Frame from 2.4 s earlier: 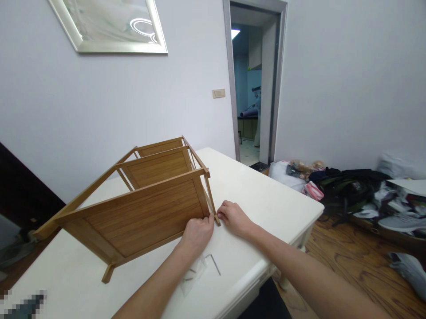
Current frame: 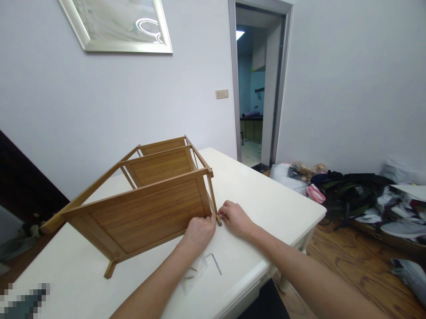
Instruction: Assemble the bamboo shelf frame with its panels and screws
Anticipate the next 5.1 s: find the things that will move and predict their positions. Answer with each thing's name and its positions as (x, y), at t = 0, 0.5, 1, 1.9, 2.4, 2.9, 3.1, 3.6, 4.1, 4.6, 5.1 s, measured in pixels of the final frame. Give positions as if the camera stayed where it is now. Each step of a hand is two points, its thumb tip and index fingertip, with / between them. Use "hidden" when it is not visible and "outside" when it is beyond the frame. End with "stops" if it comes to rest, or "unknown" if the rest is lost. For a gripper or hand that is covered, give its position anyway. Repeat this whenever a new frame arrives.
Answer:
bamboo shelf frame with panels: (145, 202) (146, 202) (147, 202) (147, 203) (157, 195) (176, 186) (185, 184) (189, 183) (187, 187) stops
left hand: (207, 222)/(212, 217) (208, 224)/(212, 218) (207, 223)/(213, 215) (207, 223)/(212, 220) (144, 261)/(144, 259) (139, 255)/(129, 254) (146, 254)/(140, 239) (160, 245)/(157, 242) (161, 240)/(160, 239) (162, 242)/(159, 249) (159, 240)/(157, 237)
right hand: (222, 214)/(219, 217) (224, 214)/(219, 216) (224, 215)/(219, 216) (217, 219)/(218, 214) (225, 213)/(225, 214) (235, 202)/(235, 205) (237, 200)/(237, 201) (239, 201)/(240, 194) (203, 244)/(199, 241) (198, 249)/(195, 250) (198, 255)/(193, 254)

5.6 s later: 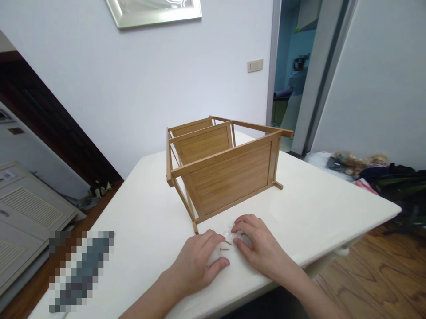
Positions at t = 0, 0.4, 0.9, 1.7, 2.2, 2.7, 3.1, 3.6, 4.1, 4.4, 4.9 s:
small metal screw: (228, 243) (228, 243) (226, 236) (219, 230) (188, 227) (189, 222) (190, 223) (191, 225) (191, 226) (193, 225) (197, 224)
left hand: (222, 255)/(224, 243) (222, 249)/(223, 239) (219, 234)/(227, 234) (213, 233)/(217, 235) (183, 229)/(185, 227) (183, 225)/(186, 223) (184, 225)/(188, 223) (189, 226)/(192, 226) (191, 226)/(192, 227) (190, 226)/(198, 224) (190, 227)/(200, 227)
right hand: (239, 238)/(232, 233) (234, 238)/(229, 232) (243, 230)/(235, 224) (235, 229)/(232, 229) (217, 213)/(211, 213) (211, 217)/(200, 213) (213, 218)/(201, 215) (211, 221)/(203, 220) stops

